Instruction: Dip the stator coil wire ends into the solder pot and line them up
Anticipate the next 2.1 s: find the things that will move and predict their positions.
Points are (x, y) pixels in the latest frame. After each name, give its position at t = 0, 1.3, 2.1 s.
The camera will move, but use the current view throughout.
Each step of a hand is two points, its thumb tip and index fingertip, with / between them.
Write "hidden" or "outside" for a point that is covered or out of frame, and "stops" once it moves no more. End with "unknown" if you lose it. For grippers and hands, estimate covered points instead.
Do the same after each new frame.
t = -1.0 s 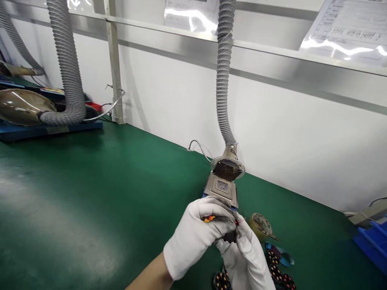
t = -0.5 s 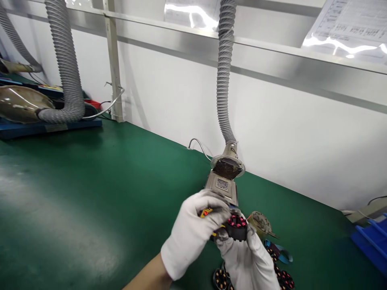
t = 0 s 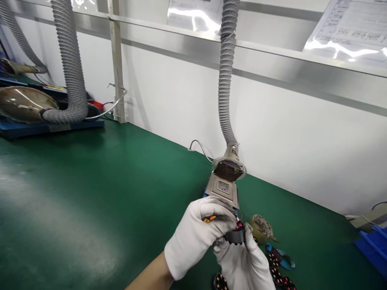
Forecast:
left hand: (239, 220)/(237, 226) (222, 204)/(218, 193) (232, 214)/(228, 209)
right hand: (247, 226)/(235, 218) (236, 231)/(244, 216) (226, 232)/(245, 235)

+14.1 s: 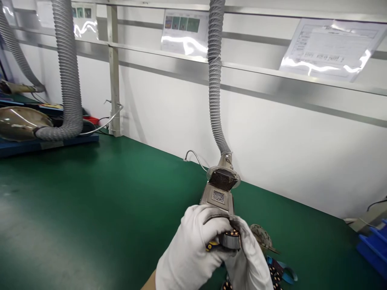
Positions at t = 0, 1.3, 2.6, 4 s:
black stator with copper coils: (230, 238) (236, 234) (233, 240) (222, 240)
left hand: (232, 242)/(234, 229) (213, 222)/(218, 217) (242, 254)/(243, 234) (217, 219)/(213, 213)
right hand: (246, 232)/(233, 218) (246, 232)/(230, 220) (243, 229)/(225, 230) (218, 245)/(237, 242)

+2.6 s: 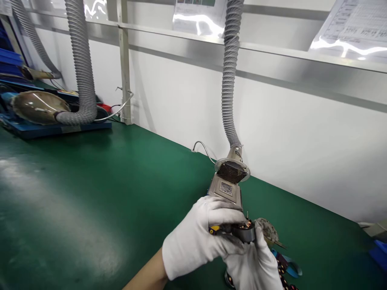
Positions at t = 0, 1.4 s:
black stator with copper coils: (244, 231) (233, 230)
left hand: (254, 246)/(256, 227) (229, 209)/(224, 203)
right hand: (255, 221)/(235, 220) (226, 234)/(249, 234)

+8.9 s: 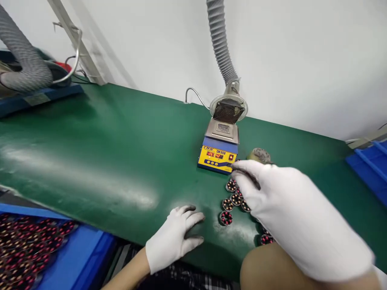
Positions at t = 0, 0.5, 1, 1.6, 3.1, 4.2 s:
black stator with pink coils: (226, 217) (228, 164) (257, 142) (251, 144) (235, 143) (237, 145)
left hand: (199, 238)/(206, 217) (227, 171)/(229, 170) (238, 149)/(259, 124) (235, 144)/(250, 140) (241, 134)/(239, 132) (231, 119)/(229, 128)
right hand: (239, 175)/(230, 176) (252, 137)/(245, 134) (250, 141)/(258, 131) (285, 136)/(277, 139) (240, 139)/(232, 134) (249, 136)/(232, 134)

